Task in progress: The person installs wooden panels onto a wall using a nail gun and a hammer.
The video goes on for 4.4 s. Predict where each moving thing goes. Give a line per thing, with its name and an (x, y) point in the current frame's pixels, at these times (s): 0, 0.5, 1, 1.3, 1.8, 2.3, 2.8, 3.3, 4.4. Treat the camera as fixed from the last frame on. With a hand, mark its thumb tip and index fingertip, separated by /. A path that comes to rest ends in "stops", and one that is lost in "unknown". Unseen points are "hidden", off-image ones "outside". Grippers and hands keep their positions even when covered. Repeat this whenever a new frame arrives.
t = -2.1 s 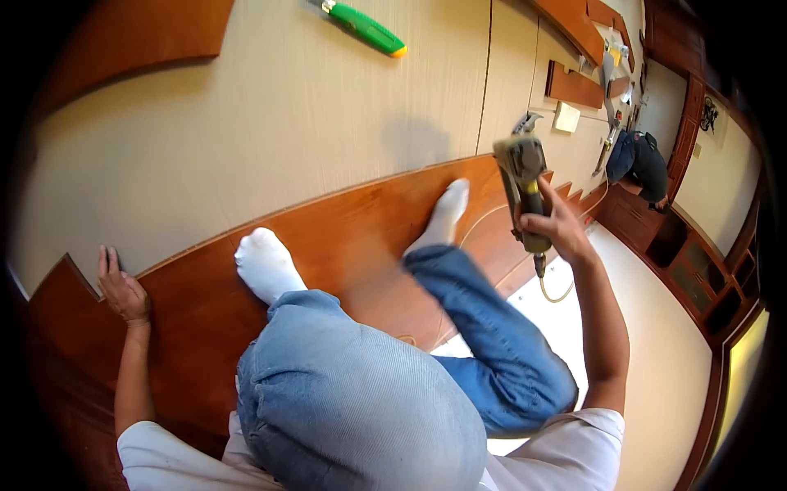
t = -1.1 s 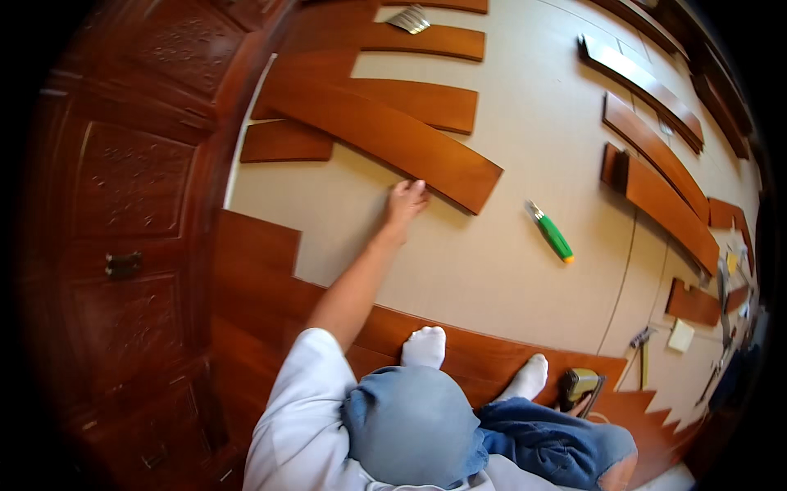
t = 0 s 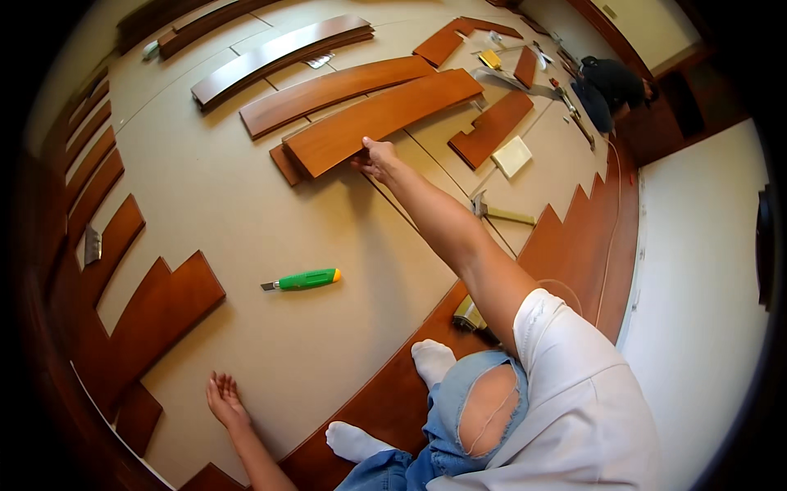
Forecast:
claw hammer with yellow handle: (498, 212) (498, 212) (498, 212) (498, 212) (498, 212) (498, 212) (498, 212) (498, 212) (472, 204)
long reddish-brown wooden plank: (387, 114) (430, 145) (391, 178) (272, 324) (284, 426) (294, 435) (282, 438) (315, 390) (330, 383)
left hand: (208, 380)/(212, 371) (217, 388)/(217, 379) (235, 373)/(237, 365) (289, 371)/(273, 353) (318, 409)/(275, 379) (280, 401)/(250, 395) (267, 413)/(251, 408) (266, 422)/(247, 415) (275, 428)/(247, 422)
right hand: (366, 136)/(360, 143) (444, 171)/(434, 182) (465, 222)/(463, 233) (410, 261)/(427, 267) (370, 298)/(391, 292) (343, 322)/(360, 310) (326, 339)/(329, 333) (420, 234)/(423, 230) (479, 214)/(484, 209)

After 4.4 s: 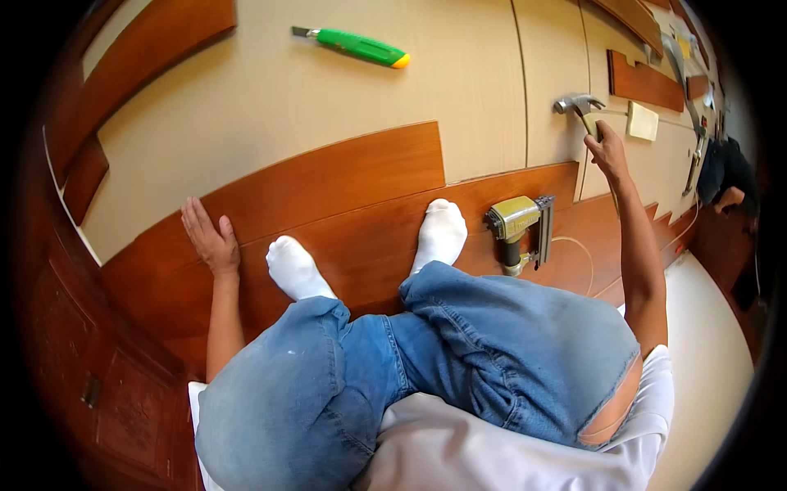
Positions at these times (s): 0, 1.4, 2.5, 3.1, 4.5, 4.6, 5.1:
claw hammer with yellow handle: (588, 120) (261, 115) (364, 78) (506, 143) (189, 141) (188, 139) (292, 95)
long reddish-brown wooden plank: (314, 185) (296, 182) (294, 176) (287, 171) (274, 183) stops
left hand: (223, 214)/(195, 197) (228, 205)/(205, 190) (233, 202)/(209, 186) (231, 202)/(207, 188) (149, 217)/(149, 213) (150, 217)/(149, 212) (145, 223)/(144, 220)
right hand: (587, 135)/(593, 136) (278, 109)/(272, 103) (366, 101)/(366, 86) (491, 164)/(497, 170) (177, 173)/(180, 160) (175, 174)/(177, 160) (270, 121)/(262, 110)

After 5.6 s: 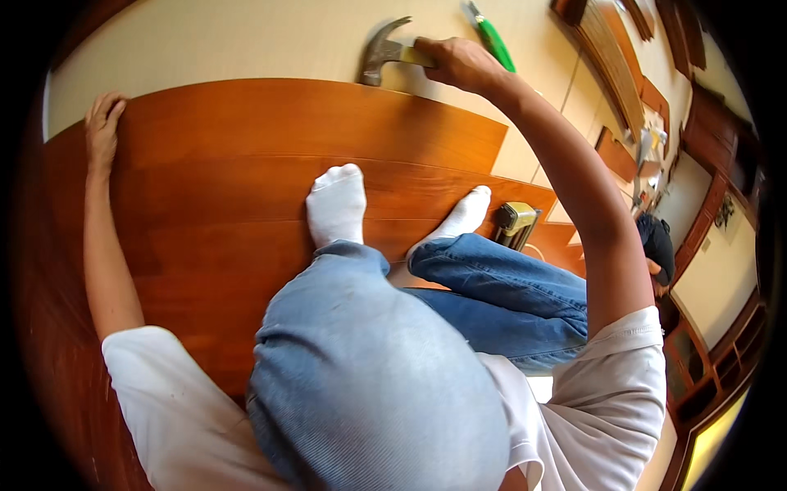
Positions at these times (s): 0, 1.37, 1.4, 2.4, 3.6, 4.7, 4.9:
olive pneumatic nail gun: (515, 223) (515, 223) (515, 223) (514, 230) (534, 100) stops
claw hammer with yellow handle: (408, 54) (438, 40) (447, 39) (475, 65) stops
left hand: (120, 101)/(121, 98) (117, 101)/(117, 100) (116, 102)/(117, 102) (141, 150)/(120, 129) (127, 142)/(116, 112) stops
right hand: (429, 69)/(423, 54) (447, 56)/(457, 46) (457, 57)/(468, 47) (496, 237)/(503, 236) (544, 126)/(527, 130) (544, 126)/(528, 132) (543, 130)/(535, 138)

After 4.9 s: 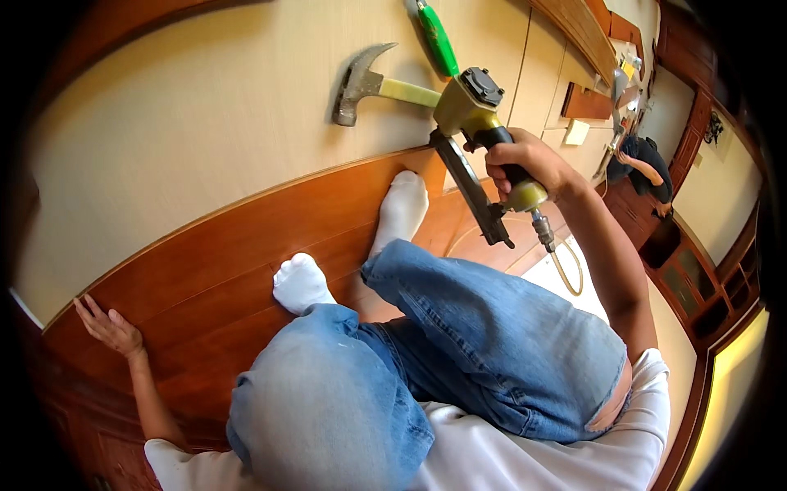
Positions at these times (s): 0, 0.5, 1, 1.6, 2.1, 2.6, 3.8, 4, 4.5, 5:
olive pneumatic nail gun: (480, 139) (466, 161) (419, 153) (347, 166) (91, 284) (89, 282) (138, 251) (163, 235) (224, 214) (373, 240)
left hand: (110, 310)/(86, 292) (124, 285)/(95, 276) (123, 289)/(95, 304) (142, 311)/(108, 300) (144, 320)/(122, 306) (144, 328)/(128, 312) (142, 331)/(125, 314) (141, 330)/(123, 314) (140, 326)/(120, 310) (134, 324)/(115, 312)
right hand: (493, 159)/(485, 162) (480, 170)/(459, 149) (424, 136)/(427, 131) (404, 125)/(401, 120) (161, 262)/(183, 262) (109, 301)/(123, 281) (181, 242)/(194, 237) (223, 224)/(235, 220) (285, 226)/(287, 203) (414, 266)/(428, 185)

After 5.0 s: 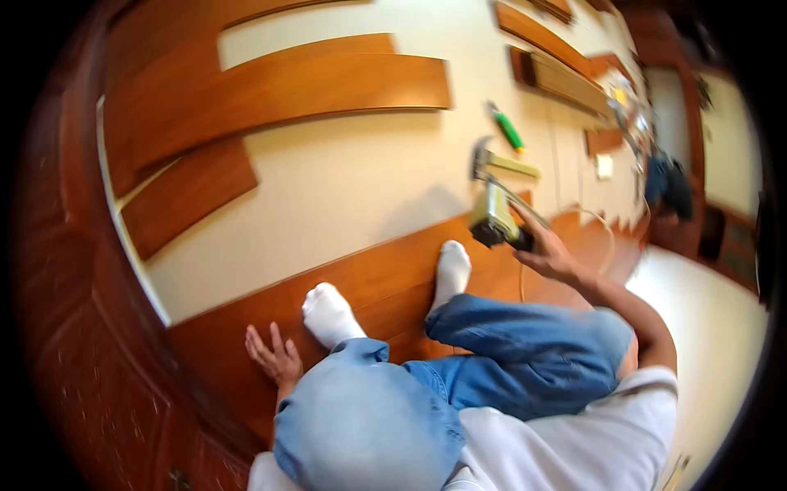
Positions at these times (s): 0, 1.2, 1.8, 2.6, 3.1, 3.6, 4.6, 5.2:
olive pneumatic nail gun: (500, 221) (480, 189) (462, 171) (409, 178) (476, 184) (505, 219) (503, 240) (503, 241)
long reddish-brown wooden plank: (289, 96) (289, 96) (289, 96) (289, 96) (289, 96) (292, 95) (292, 224) (303, 238)
left hand: (285, 339)/(272, 322) (416, 279)/(423, 256) (376, 273)/(383, 249) (372, 277)/(377, 227) (370, 252)/(388, 204) (272, 125)/(299, 65) (288, 258)/(289, 201) (279, 236)/(267, 204)
right hand: (519, 252)/(515, 204) (473, 204)/(474, 217) (459, 176)/(458, 184) (428, 200)/(433, 212) (460, 203)/(459, 170) (488, 243)/(516, 216) (491, 259)/(516, 236) (503, 243)/(521, 225)

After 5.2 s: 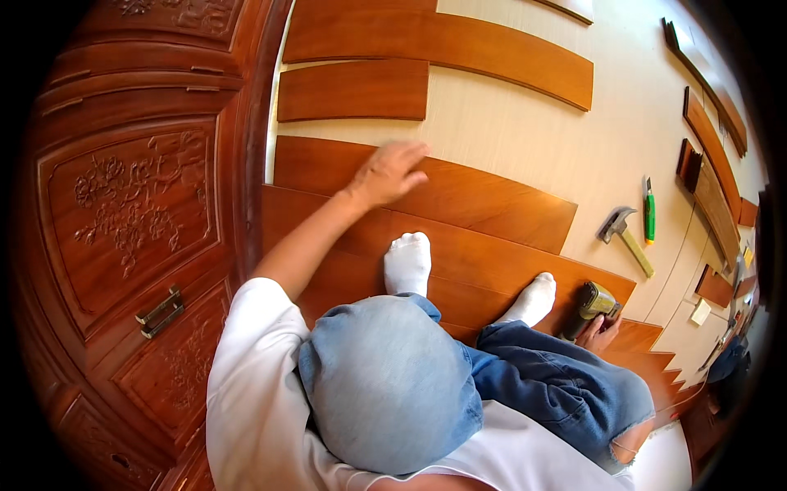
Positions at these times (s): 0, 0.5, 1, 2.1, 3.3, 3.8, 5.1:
claw hammer with yellow handle: (627, 238) (627, 238) (630, 245) (590, 236) (595, 215) (473, 119) (389, 109)
long reddish-brown wooden plank: (430, 190) (430, 190) (430, 190) (434, 185) (423, 180) (413, 172) (410, 171)
short reddish-brown wooden plank: (353, 91) (357, 91) (399, 39) stops
left hand: (419, 174)/(425, 141) (364, 119)/(380, 61) (395, 69)/(432, 13) (430, 181)/(416, 161) (414, 167)/(406, 149) (363, 176)/(352, 153) (362, 177)/(358, 162)
right hand: (589, 313)/(613, 309) (620, 267)/(635, 253) (624, 249)/(633, 235) (578, 238)/(578, 235) (585, 219)/(587, 217) (490, 133)/(491, 121) (411, 115)/(412, 106)

